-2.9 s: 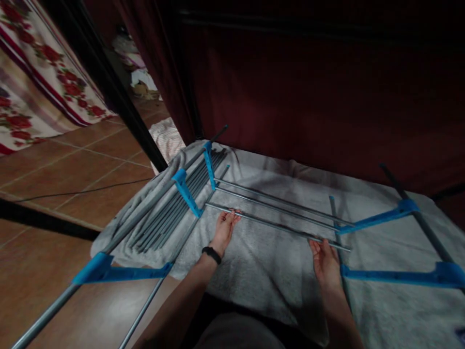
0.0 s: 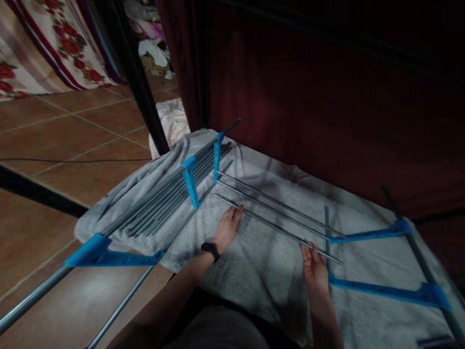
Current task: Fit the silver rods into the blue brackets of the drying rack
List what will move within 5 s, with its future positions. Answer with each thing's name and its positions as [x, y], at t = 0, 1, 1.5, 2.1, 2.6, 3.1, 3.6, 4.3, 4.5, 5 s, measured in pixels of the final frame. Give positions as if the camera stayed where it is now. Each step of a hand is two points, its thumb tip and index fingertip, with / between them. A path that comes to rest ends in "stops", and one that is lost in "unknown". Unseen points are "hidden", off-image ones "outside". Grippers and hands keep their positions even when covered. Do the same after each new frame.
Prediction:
silver metal rod: [272, 225] [261, 215] [262, 217] [269, 223] [276, 225] [279, 231] [257, 208] [323, 196] [310, 215] [267, 227]
left hand: [240, 222]/[242, 209] [222, 197]/[208, 187] [228, 199]/[222, 202] [243, 210]/[239, 212] [257, 216]/[249, 220] [273, 227]/[266, 225] [290, 227]/[289, 224] [294, 214]/[299, 205] [282, 221]/[289, 214] [256, 230]/[265, 225]
right hand: [312, 249]/[314, 249] [331, 247]/[329, 250] [329, 245]/[329, 250] [317, 242]/[319, 244] [314, 238]/[315, 241] [311, 243]/[314, 244] [296, 234]/[298, 231] [298, 245]/[297, 240] [302, 245]/[302, 241] [311, 241]/[311, 239]

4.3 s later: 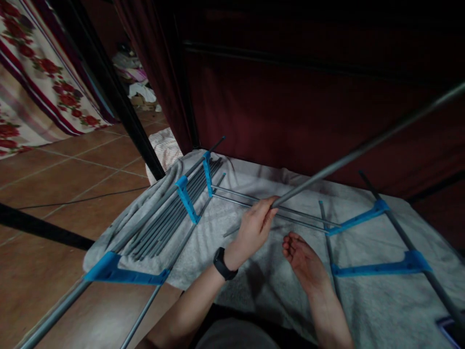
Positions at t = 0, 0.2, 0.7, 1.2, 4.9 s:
silver metal rod: [296, 190] [295, 209] [263, 229] [255, 236] [270, 230]
left hand: [276, 210]/[281, 201] [272, 219]/[278, 213] [254, 234]/[262, 229] [245, 242]/[258, 237] [218, 219]/[221, 212]
right hand: [291, 240]/[291, 236] [296, 239]/[297, 236] [304, 234]/[306, 233] [305, 236]/[310, 239] unknown

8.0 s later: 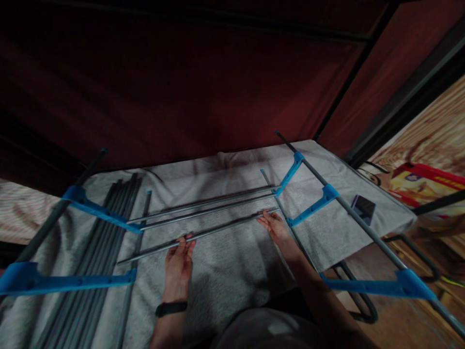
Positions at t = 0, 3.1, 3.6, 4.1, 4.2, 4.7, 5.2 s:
silver metal rod: [208, 232] [221, 231] [222, 230] [218, 229] [218, 229] [209, 226] [200, 226]
left hand: [187, 236]/[182, 243] [158, 246]/[151, 254] [156, 249]/[153, 253] [160, 242]/[160, 245] [159, 240]/[159, 243] [151, 231]/[151, 231] [162, 230]/[159, 229]

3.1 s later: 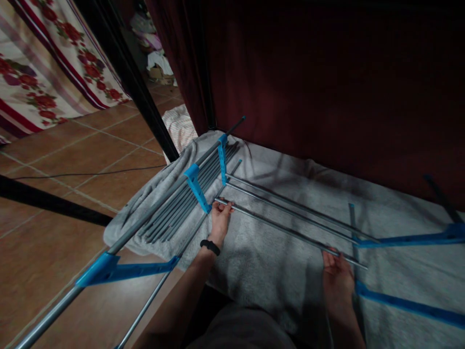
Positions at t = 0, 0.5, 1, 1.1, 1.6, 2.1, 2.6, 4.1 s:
silver metal rod: [279, 228] [281, 228] [279, 225] [279, 224] [276, 216] [269, 211] [261, 207] [249, 189]
left hand: [232, 201]/[225, 202] [232, 202]/[226, 203] [240, 200]/[236, 202] [241, 199]/[237, 200] [250, 191]/[245, 190] [261, 196]/[253, 193] [267, 200]/[259, 197] [284, 212]/[275, 205]
right hand: [336, 255]/[341, 263] [337, 254]/[341, 261] [336, 254]/[339, 257] [338, 254]/[339, 255] [333, 252]/[334, 251] [324, 253]/[325, 253] [320, 250]/[320, 253] [302, 255]/[302, 249]

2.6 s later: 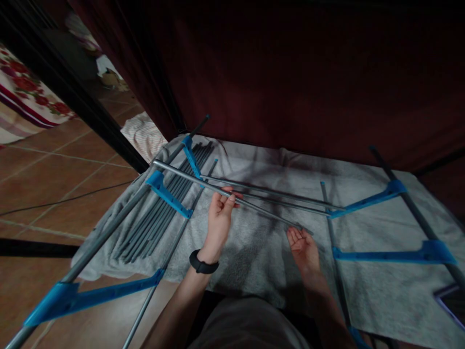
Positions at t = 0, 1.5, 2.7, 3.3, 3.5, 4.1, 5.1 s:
silver metal rod: [240, 202] [224, 187] [230, 172] [262, 137] [281, 158] [275, 191] [264, 239]
left hand: [237, 193]/[231, 192] [255, 202]/[248, 197] [265, 217]/[262, 209] [258, 217]/[260, 207] [254, 217]/[255, 210] [248, 231]/[249, 226] [240, 253]/[243, 249]
right hand: [301, 230]/[301, 232] [284, 237]/[284, 232] [275, 243]/[272, 239] [278, 238]/[272, 235] [280, 236]/[275, 233] [284, 234]/[280, 230] [298, 228]/[295, 225]

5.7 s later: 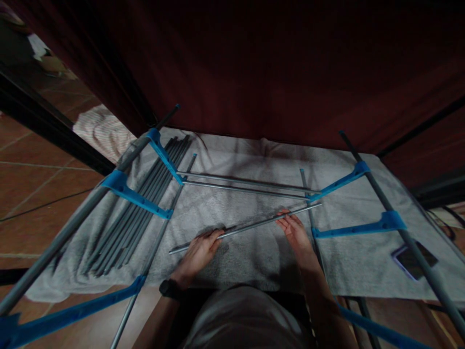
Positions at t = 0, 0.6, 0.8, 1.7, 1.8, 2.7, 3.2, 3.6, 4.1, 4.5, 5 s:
silver metal rod: [246, 228] [251, 217] [251, 215] [253, 214] [253, 214] [255, 212] [260, 211] [256, 212] stops
left hand: [218, 240]/[226, 234] [220, 225]/[225, 221] [220, 220]/[225, 217] [219, 220]/[229, 213] [219, 220]/[228, 213] [206, 214]/[211, 207] [199, 213]/[199, 204] [195, 215]/[194, 202] [197, 211]/[191, 203] [197, 209]/[189, 202] [200, 210]/[196, 200]
right hand: [285, 216]/[285, 214] [288, 214]/[292, 215] [288, 214]/[292, 216] [288, 213]/[293, 218] [288, 213]/[292, 218] [289, 213]/[294, 218] [295, 210]/[294, 215] [291, 213]/[294, 217] stops

